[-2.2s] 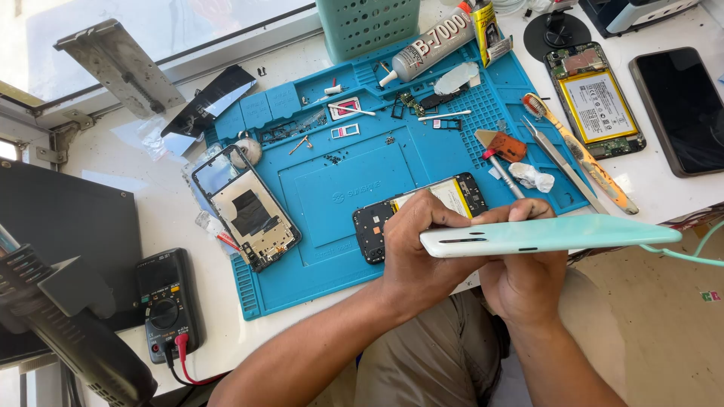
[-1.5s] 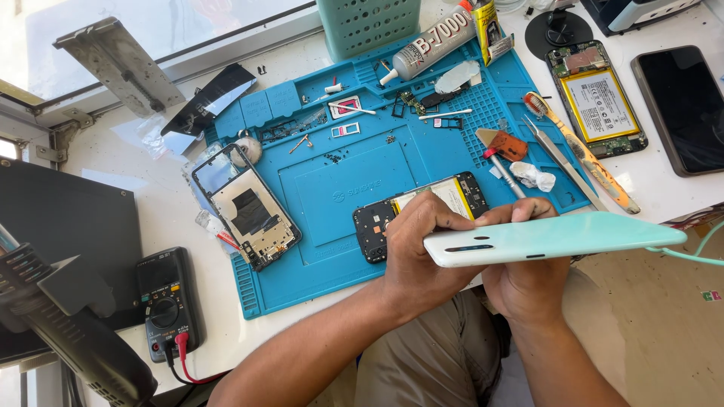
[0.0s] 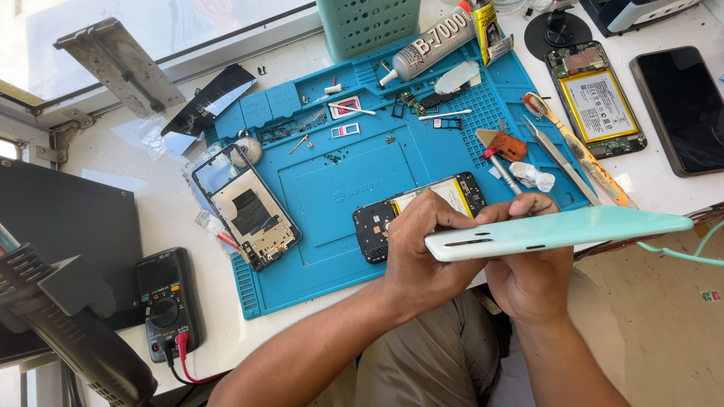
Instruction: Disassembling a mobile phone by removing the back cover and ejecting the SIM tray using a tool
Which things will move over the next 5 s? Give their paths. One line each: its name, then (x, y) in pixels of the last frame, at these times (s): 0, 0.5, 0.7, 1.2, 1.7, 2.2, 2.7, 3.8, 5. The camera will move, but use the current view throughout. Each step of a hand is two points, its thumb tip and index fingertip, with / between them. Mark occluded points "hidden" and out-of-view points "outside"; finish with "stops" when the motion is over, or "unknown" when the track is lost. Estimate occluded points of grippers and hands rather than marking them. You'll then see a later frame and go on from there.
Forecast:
left hand: (491, 235)/(471, 226) (491, 239)/(476, 227) (488, 237)/(476, 226) (492, 240)/(476, 228) (493, 236)/(469, 229) (492, 236)/(474, 233) (492, 239)/(471, 231) (472, 234)/(473, 230) (481, 236)/(479, 236)
right hand: (504, 230)/(523, 213) (506, 232)/(523, 212) (507, 232)/(525, 210) (513, 233)/(527, 213) (500, 231)/(522, 222) (503, 236)/(527, 222) (501, 233)/(526, 225) (504, 239)/(514, 218) (510, 247)/(512, 227)

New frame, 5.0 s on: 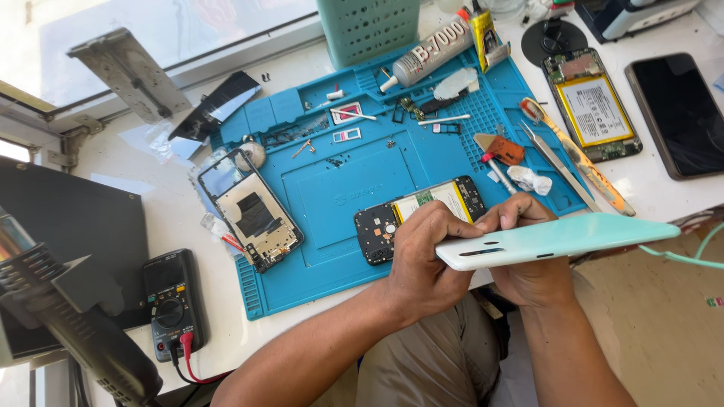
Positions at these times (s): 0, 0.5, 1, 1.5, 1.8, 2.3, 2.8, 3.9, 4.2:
mint-green and white phone back cover: (557, 242) (552, 235) (548, 240) (545, 235) (543, 233) (542, 232) (543, 226) (543, 225) (543, 220)
left hand: (478, 237)/(476, 237) (479, 232)/(475, 234) (473, 231)/(471, 234) (467, 229)/(470, 231) (467, 227)/(471, 224) (465, 227)/(469, 226) (467, 222)/(469, 220) (467, 222)/(466, 219) (456, 218)/(466, 217)
right hand: (507, 248)/(509, 229) (493, 242)/(507, 225) (496, 242)/(501, 227) (493, 231)/(501, 220) (489, 231)/(499, 218) (487, 234)/(502, 218) (485, 227)/(506, 210) (488, 221)/(504, 212) (487, 220)/(500, 214)

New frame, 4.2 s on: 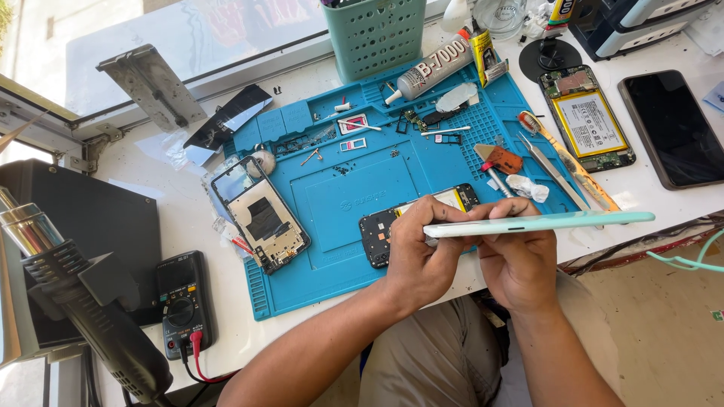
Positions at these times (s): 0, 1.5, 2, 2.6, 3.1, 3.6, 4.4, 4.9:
mint-green and white phone back cover: (539, 224) (536, 210) (544, 226) (543, 220) (544, 220) (544, 221) (544, 221) (539, 217)

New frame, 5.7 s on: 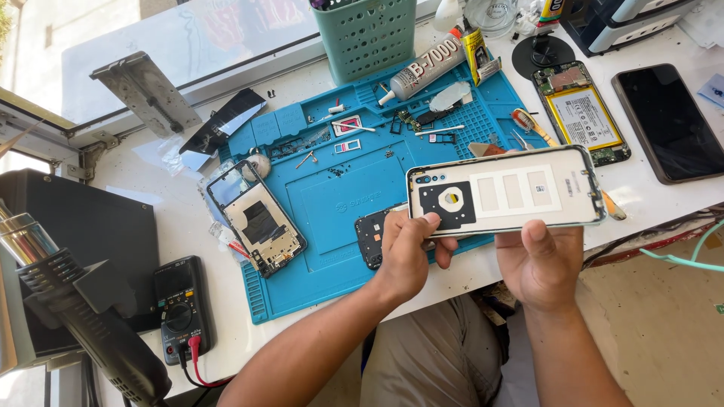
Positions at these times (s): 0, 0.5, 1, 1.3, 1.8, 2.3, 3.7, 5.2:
mint-green and white phone back cover: (505, 192) (515, 202) (502, 202) (491, 195) (482, 197) (472, 193) (460, 214) (525, 189)
left hand: (435, 221)/(455, 250) (428, 210)/(439, 248) (449, 203)/(460, 229) (439, 201)/(455, 201) (430, 207)/(446, 195) (432, 189)/(433, 178) (426, 207)/(429, 183) (429, 238)/(404, 182)
right hand: (532, 223)/(564, 154) (555, 242)/(606, 179) (528, 241)/(594, 195) (494, 239)/(566, 205) (499, 241)/(578, 183) (494, 230)/(525, 193) (483, 229)/(484, 221) (555, 253)/(514, 184)

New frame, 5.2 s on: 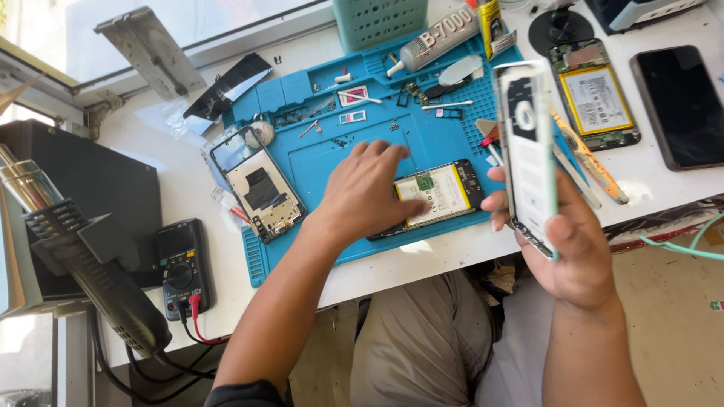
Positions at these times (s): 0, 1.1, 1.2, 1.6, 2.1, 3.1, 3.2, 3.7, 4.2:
mint-green and white phone back cover: (527, 158) (490, 184) (484, 187) (515, 148) (477, 147) (412, 142) (412, 145) (416, 150) (417, 153)
black phone body with exposed yellow-edged battery: (419, 201) (421, 193) (416, 189) (422, 150) (393, 121) (387, 149) (390, 151) (401, 159) (403, 163)
left hand: (428, 210)/(407, 153) (407, 231)/(400, 167) (405, 231)/(399, 162) (381, 114)/(403, 112) (397, 104)/(384, 61) (352, 117)/(425, 116) (356, 118)/(432, 114) (370, 121)/(436, 118) (372, 121)/(433, 116)
right hand: (551, 221)/(517, 155) (503, 240)/(467, 184) (499, 240)/(459, 185) (543, 197)/(475, 147) (497, 180)/(441, 146) (409, 196)/(437, 136) (411, 197)/(438, 140) (414, 197)/(435, 142) (414, 198)/(434, 145)

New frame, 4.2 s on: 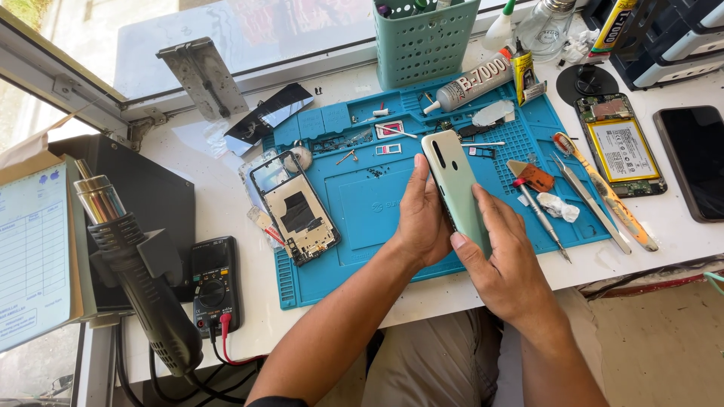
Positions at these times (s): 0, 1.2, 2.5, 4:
mint-green and white phone back cover: (458, 191) (430, 179) (442, 171) (437, 189)
left hand: (416, 158)/(471, 156) (412, 153)/(433, 131) (411, 143)/(430, 162) (411, 144)/(436, 177)
right hand: (458, 235)/(476, 184) (471, 229)/(466, 202) (439, 237)/(454, 231) (451, 257)/(442, 258)

